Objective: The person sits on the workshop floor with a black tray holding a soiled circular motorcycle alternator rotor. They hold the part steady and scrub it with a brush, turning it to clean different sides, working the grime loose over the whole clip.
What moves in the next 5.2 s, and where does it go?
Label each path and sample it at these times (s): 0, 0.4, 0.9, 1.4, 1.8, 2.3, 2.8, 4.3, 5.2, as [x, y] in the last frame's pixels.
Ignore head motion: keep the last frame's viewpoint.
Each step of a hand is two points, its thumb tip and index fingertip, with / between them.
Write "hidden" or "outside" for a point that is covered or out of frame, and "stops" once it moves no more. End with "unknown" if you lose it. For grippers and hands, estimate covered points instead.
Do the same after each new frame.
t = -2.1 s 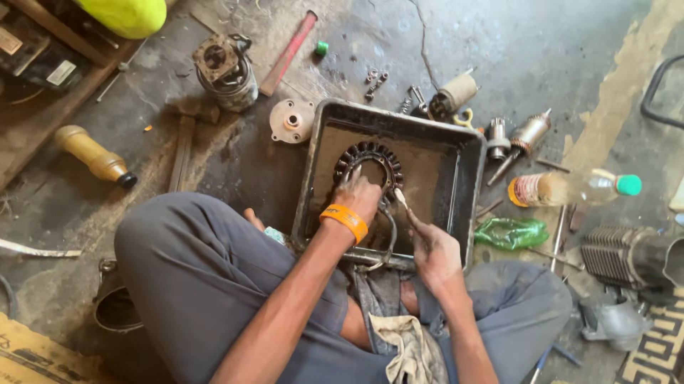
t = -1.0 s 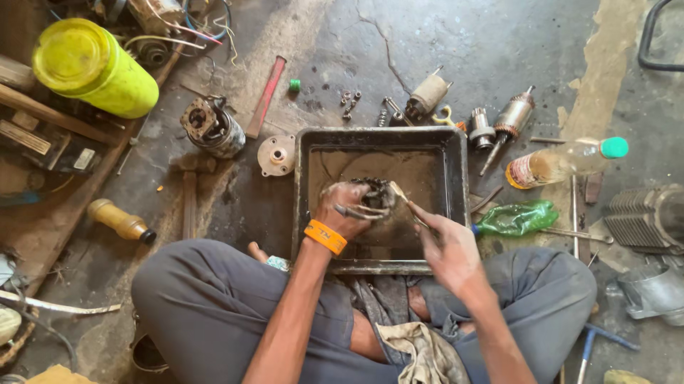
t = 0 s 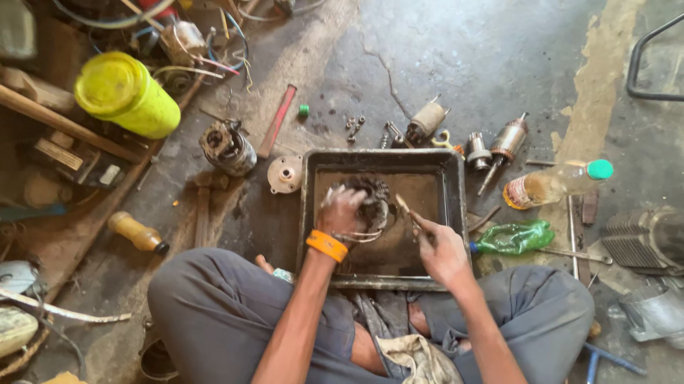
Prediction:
circular alternator coil with cable: [367, 206] [355, 201] [356, 196] [358, 196] [358, 194] [358, 194] [371, 191] [368, 197] [365, 195]
small cleaning brush: [413, 217] [420, 229] [391, 212] [412, 205] [393, 203] [391, 219] [401, 216] [393, 212] [393, 199]
left hand: [359, 214]/[361, 192] [362, 235]/[360, 213] [365, 224]/[363, 217] [352, 212]/[354, 211] [373, 226]/[360, 188] [365, 217]/[367, 209] [367, 203]/[371, 200] [372, 224]/[375, 202] [374, 222]/[377, 202]
right hand: [416, 234]/[412, 215] [423, 244]/[417, 228] [406, 232]/[400, 214] [417, 214]/[416, 199] [404, 221]/[399, 205] [409, 234]/[397, 213] [419, 226]/[405, 211] [395, 216]/[389, 198] [398, 215]/[392, 201]

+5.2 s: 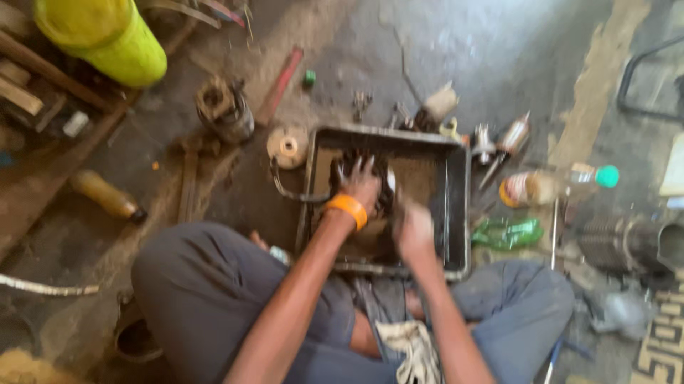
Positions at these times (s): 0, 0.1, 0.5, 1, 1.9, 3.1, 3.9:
circular alternator coil with cable: [361, 181] [362, 181] [374, 188] [368, 186] [374, 187] [375, 183] [370, 182]
small cleaning brush: [394, 190] [392, 175] [413, 178] [404, 207] [404, 200] stops
left hand: [368, 210]/[372, 189] [371, 201]/[376, 184] [353, 204]/[355, 203] [372, 229]/[372, 180] [373, 202]/[377, 192] [365, 208]/[366, 196] [373, 213]/[372, 190]
right hand: [398, 206]/[393, 191] [403, 207]/[397, 195] [422, 193]/[419, 179] [412, 220]/[406, 203] [414, 221]/[405, 202] [416, 219]/[411, 213] [410, 224]/[408, 207]

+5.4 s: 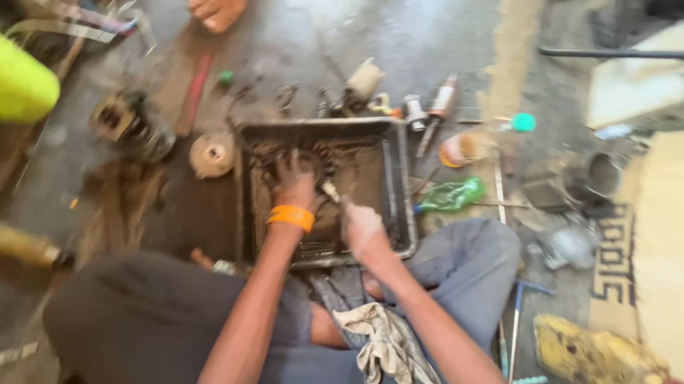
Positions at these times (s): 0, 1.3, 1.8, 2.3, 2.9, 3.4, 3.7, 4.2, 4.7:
circular alternator coil with cable: [301, 174] [295, 177] [306, 181] [306, 182] [303, 180] [316, 176] stops
small cleaning brush: [338, 198] [346, 184] [346, 164] [342, 183] [337, 170] [350, 169] [348, 186] [346, 183] [347, 179]
left hand: [321, 200]/[311, 171] [303, 195]/[305, 194] [318, 198]/[319, 196] [326, 189]/[326, 191] [325, 188]/[327, 190] [315, 194]/[317, 194] [316, 197]/[317, 199] [313, 194]/[315, 179] [316, 188]/[318, 184]
right hand: [347, 215]/[342, 201] [353, 199]/[353, 181] [350, 172]/[347, 162] [360, 203]/[351, 190] [351, 195]/[344, 186] [364, 178]/[362, 167] [369, 214]/[362, 200] [369, 213]/[356, 195] [362, 193]/[368, 190]

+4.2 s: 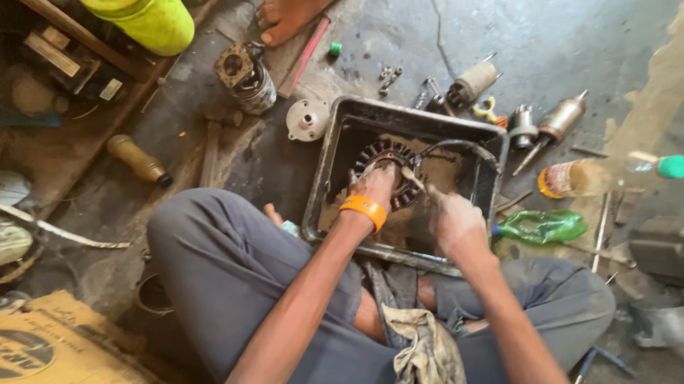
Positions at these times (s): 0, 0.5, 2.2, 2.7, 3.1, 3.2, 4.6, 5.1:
circular alternator coil with cable: [387, 173] [387, 173] [381, 165] [387, 156] [394, 165] [385, 159] stops
small cleaning brush: [419, 185] [422, 181] hidden hidden [437, 195] [422, 199] [418, 186] [421, 182]
left hand: [381, 187]/[387, 172] [386, 181]/[389, 178] [400, 165]/[397, 161] [405, 158]/[403, 153] [407, 169]/[409, 168] [399, 175]/[401, 173] [388, 179]/[389, 177] [391, 177]/[388, 171]
right hand: [434, 221]/[425, 199] [434, 199]/[441, 198] unknown

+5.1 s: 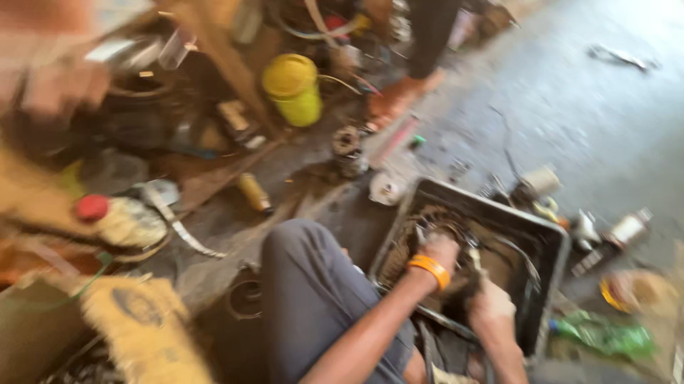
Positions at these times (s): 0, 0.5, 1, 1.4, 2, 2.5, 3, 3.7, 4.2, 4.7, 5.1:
circular alternator coil with cable: [444, 239] [442, 238] [439, 241] [426, 245] [429, 245] [435, 241] [432, 241] [437, 237] [438, 237] [436, 238] [432, 236]
small cleaning brush: [478, 269] [482, 255] [523, 313] [465, 262] [461, 257] [461, 283] [453, 271] [498, 264] [478, 267] [468, 239] [458, 236]
left hand: [449, 257]/[447, 252] [444, 246]/[442, 239] [466, 287]/[474, 268] [453, 292]/[442, 252] [424, 269]/[427, 263] [441, 251]/[442, 254] [432, 250]/[431, 255] [438, 251]/[440, 253] [441, 255]/[444, 254] [438, 253]/[439, 255] [434, 256]/[437, 255]
right hand: [476, 291]/[481, 269] [490, 271]/[487, 259] [525, 336]/[522, 321] [477, 286]/[474, 262] [473, 285]/[472, 271] [472, 301]/[472, 287] [462, 285]/[463, 271] [500, 279]/[503, 259] [483, 284]/[481, 263] [475, 272]/[471, 254] [467, 268]/[466, 253]

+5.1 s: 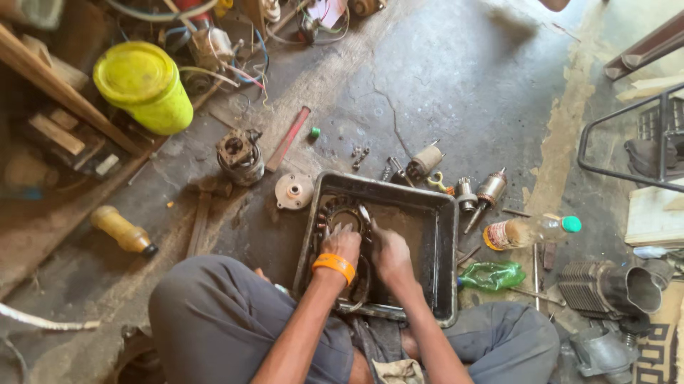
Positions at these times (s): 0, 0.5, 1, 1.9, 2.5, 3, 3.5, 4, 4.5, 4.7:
circular alternator coil with cable: [344, 224] [346, 223] [354, 223] [351, 223] [351, 220] [357, 225] stops
small cleaning brush: [369, 220] [379, 252] [402, 252] [375, 244] [381, 241] [406, 253] [397, 249] [384, 236] [381, 231] [392, 249]
left hand: [350, 243]/[352, 241] [352, 236]/[354, 236] [349, 236]/[356, 234] [362, 238]/[363, 234] [360, 247]/[362, 240] [364, 230]/[366, 224] [365, 246]/[366, 242] [364, 244]/[362, 242] stops
right hand: [383, 249]/[379, 235] [390, 263]/[382, 249] [407, 264]/[405, 249] [382, 252]/[376, 237] [388, 245]/[386, 239] [410, 271]/[412, 259] [408, 265]/[401, 243] [395, 257]/[388, 237] [388, 250]/[383, 233] [404, 270]/[395, 247]

